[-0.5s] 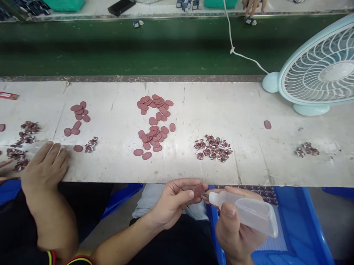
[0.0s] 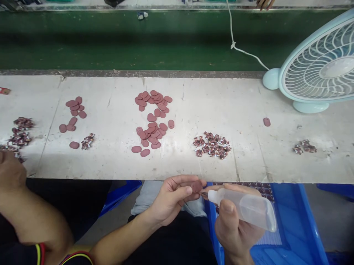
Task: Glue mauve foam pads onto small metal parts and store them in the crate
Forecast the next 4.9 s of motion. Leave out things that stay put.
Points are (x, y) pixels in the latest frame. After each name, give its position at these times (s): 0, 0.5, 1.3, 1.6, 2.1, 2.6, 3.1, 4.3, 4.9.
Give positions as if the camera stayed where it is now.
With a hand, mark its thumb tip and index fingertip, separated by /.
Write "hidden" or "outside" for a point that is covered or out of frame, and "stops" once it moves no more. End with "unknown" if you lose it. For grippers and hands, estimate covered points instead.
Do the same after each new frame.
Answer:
translucent glue bottle: (244, 208) (246, 204) (264, 154) stops
mauve oval foam pad: (195, 187) (194, 186) (188, 182) (196, 189) (200, 195) (195, 193) (196, 192) (199, 189) (279, 209)
small maroon metal part: hidden hidden (235, 229) (235, 229) (236, 231) (210, 202) (195, 194) (197, 189) (285, 215)
left hand: (195, 187)/(198, 179) (194, 187)/(197, 178) (184, 185)/(189, 176) (192, 190)/(198, 182) (198, 196)/(203, 188) (194, 198)/(198, 186) (194, 199)/(196, 188) (196, 192)/(199, 195) (149, 162)/(153, 155)
right hand: (219, 202)/(232, 191) (225, 196)/(236, 185) (278, 200)/(267, 198) (236, 231)/(239, 233) (232, 222)/(230, 226) (212, 205)/(209, 192) (202, 199)/(199, 191) (201, 191)/(201, 185) (287, 217)/(290, 212)

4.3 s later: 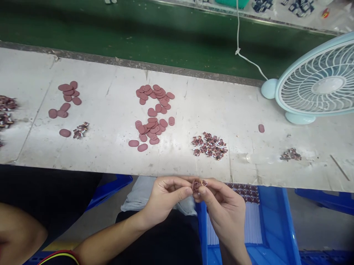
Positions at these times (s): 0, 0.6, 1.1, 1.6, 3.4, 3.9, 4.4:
translucent glue bottle: (257, 158) (257, 158) (257, 158) (257, 158) hidden (248, 211) hidden
mauve oval foam pad: (197, 186) (265, 208) (249, 218) (243, 211) hidden hidden hidden
mauve oval foam pad: (143, 147) hidden hidden (144, 164) (194, 189) stops
small maroon metal part: (200, 185) (271, 214) (248, 214) (243, 209) hidden hidden hidden
left hand: (193, 189)/(196, 192) (147, 157)/(150, 150) unknown
right hand: (198, 188)/(199, 183) (272, 216)/(274, 212) (244, 212)/(246, 211) (239, 206)/(243, 205) unknown

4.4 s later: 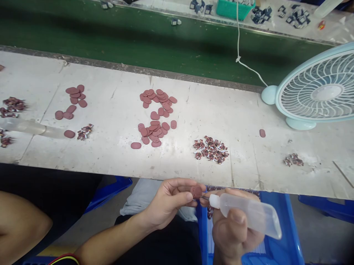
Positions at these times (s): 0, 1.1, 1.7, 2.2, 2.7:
mauve oval foam pad: (196, 191) (188, 187) (197, 193) stops
small maroon metal part: hidden (222, 169) (201, 191) stops
left hand: (195, 196)/(197, 185) (185, 187)/(189, 179) (194, 200)/(193, 188) (195, 200)/(195, 199) (195, 197)/(196, 198)

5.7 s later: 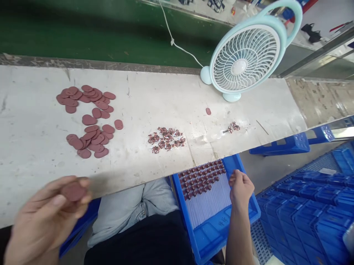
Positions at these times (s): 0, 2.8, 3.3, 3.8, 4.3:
mauve oval foam pad: (74, 191) (135, 195) (124, 187) (123, 188) (126, 190)
small maroon metal part: hidden hidden hidden (188, 148) (191, 158)
left hand: (72, 191)/(69, 179) (142, 191)/(148, 180) (127, 186)/(135, 176) (127, 186)/(134, 176) (130, 187)/(138, 177)

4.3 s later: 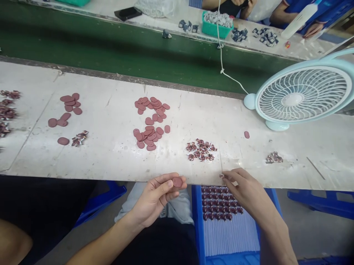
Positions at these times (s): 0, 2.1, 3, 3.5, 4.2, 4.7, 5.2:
translucent glue bottle: (243, 162) (243, 162) (243, 162) (243, 162) (239, 171) (226, 202) (226, 202)
mauve oval foam pad: (177, 182) hidden (243, 223) (245, 223) hidden hidden hidden
mauve oval foam pad: hidden hidden hidden (141, 152) (183, 188) (187, 192) (188, 190)
small maroon metal part: (223, 176) hidden (240, 220) (243, 219) hidden hidden hidden
left hand: (174, 181)/(179, 176) (150, 152)/(154, 146) unknown

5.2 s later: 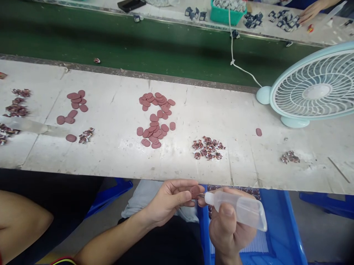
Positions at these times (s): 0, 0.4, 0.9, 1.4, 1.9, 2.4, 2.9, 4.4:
translucent glue bottle: (238, 208) (241, 208) (247, 160) (255, 162) stops
mauve oval foam pad: (195, 191) (195, 191) (191, 188) (186, 184) (190, 187) (198, 194) (198, 190) hidden
mauve oval foam pad: (145, 143) (145, 143) (145, 143) (145, 143) (145, 143) (145, 143) (145, 143) (147, 153)
small maroon metal part: hidden hidden hidden (217, 154) (222, 186) (203, 193) (202, 189) (253, 223)
left hand: (193, 194)/(197, 183) (194, 191)/(197, 182) (189, 189)/(195, 181) (184, 183)/(190, 176) (190, 191)/(194, 179) (196, 201)/(198, 185) (196, 193)/(195, 197) (151, 153)/(141, 153)
right hand: (220, 201)/(228, 191) (226, 202)/(229, 191) (259, 163)/(248, 155) (221, 162)/(214, 154) (221, 186)/(221, 182) (203, 201)/(201, 196) (202, 196)/(200, 190) (250, 221)/(253, 221)

